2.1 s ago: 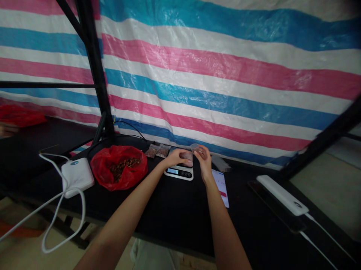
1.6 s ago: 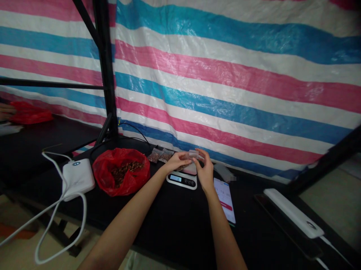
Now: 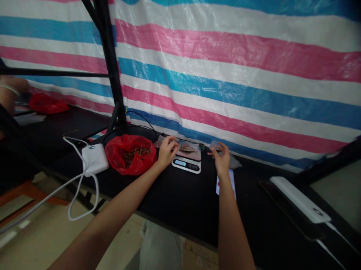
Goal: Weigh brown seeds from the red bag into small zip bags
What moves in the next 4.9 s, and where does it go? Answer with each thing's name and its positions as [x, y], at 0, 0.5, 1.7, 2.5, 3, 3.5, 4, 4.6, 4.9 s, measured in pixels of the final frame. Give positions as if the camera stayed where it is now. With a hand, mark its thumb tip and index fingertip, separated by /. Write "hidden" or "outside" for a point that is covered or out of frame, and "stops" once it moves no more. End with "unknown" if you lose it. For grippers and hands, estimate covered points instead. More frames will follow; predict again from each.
small clear plastic cup: [214, 147] [211, 153] [200, 153] [197, 149] [194, 149] [201, 154] [209, 158] stops
right hand: [212, 148]/[219, 142] [209, 154]/[215, 147] [199, 151]/[200, 150] [196, 150]/[195, 149] [195, 150]/[194, 149] [199, 148]/[197, 147] [209, 148]/[210, 148] [212, 151]/[214, 151] [210, 150]/[211, 149]

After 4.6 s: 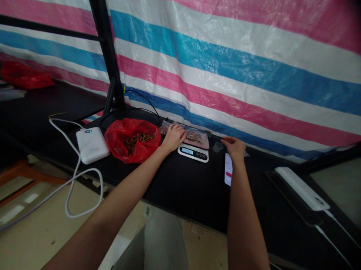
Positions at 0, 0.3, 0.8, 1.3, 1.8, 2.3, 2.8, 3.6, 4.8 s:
clear zip bag filled with brown seeds: [195, 137] [195, 137] [195, 137] [195, 137] [195, 137] [193, 137] [190, 137] [187, 136] [188, 141]
left hand: [186, 134]/[186, 136] [186, 132]/[186, 135] [171, 122]/[173, 124] [166, 118]/[171, 122] [163, 117]/[169, 121] [170, 117]/[175, 122] [193, 128]/[195, 127] [182, 122]/[186, 127] [185, 125]/[188, 129]
right hand: [221, 140]/[223, 139] [220, 139]/[220, 138] [195, 129]/[194, 128] [170, 140]/[168, 140] [201, 134]/[206, 136] [202, 134]/[201, 134] [200, 131]/[199, 131] [198, 130]/[197, 131] [195, 131]/[194, 132]

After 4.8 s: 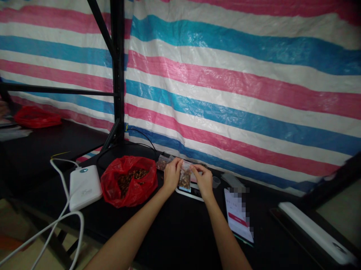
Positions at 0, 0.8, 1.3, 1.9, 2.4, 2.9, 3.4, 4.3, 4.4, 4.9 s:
clear zip bag filled with brown seeds: [186, 177] [186, 178] [183, 179] [187, 179] [184, 178] [191, 181] [189, 177] [185, 171] [174, 164] [176, 161]
left hand: [182, 161]/[184, 164] [185, 165]/[186, 165] [182, 167]/[183, 168] [183, 167]/[184, 168] [179, 165]/[182, 169] [190, 170]/[187, 168] [190, 169]/[190, 170] [183, 168]/[178, 162] [176, 162]/[168, 155] [178, 167]/[174, 156]
right hand: [191, 166]/[190, 166] [189, 166]/[188, 168] [186, 169]/[186, 169] [189, 167]/[188, 169] [190, 167]/[187, 168] [198, 165]/[192, 169] [191, 170]/[191, 170] [194, 168]/[193, 165] [198, 166]/[197, 163] [230, 169]/[228, 166]

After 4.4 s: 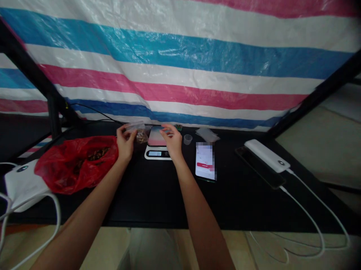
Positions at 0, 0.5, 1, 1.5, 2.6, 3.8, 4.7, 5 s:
empty clear zip bag: hidden hidden hidden [208, 130] [149, 134] stops
left hand: [138, 131]/[130, 125] [145, 135]/[138, 124] [145, 135]/[142, 127] [138, 132]/[142, 128] [151, 137]/[153, 139] [152, 140]/[153, 144] stops
right hand: [160, 130]/[161, 126] [198, 124]/[197, 121] [217, 138]/[215, 138] [217, 126]/[215, 125] [153, 140]/[152, 136] [157, 137]/[153, 136] [158, 138]/[155, 140] [157, 138]/[156, 140]

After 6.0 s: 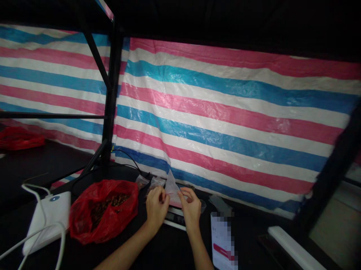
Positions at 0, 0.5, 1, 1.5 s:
empty clear zip bag: [172, 187] [176, 199] [174, 199] [173, 198]
left hand: [165, 195]/[165, 200] [179, 209]/[182, 190] [178, 206]/[178, 186] [175, 208]/[178, 189]

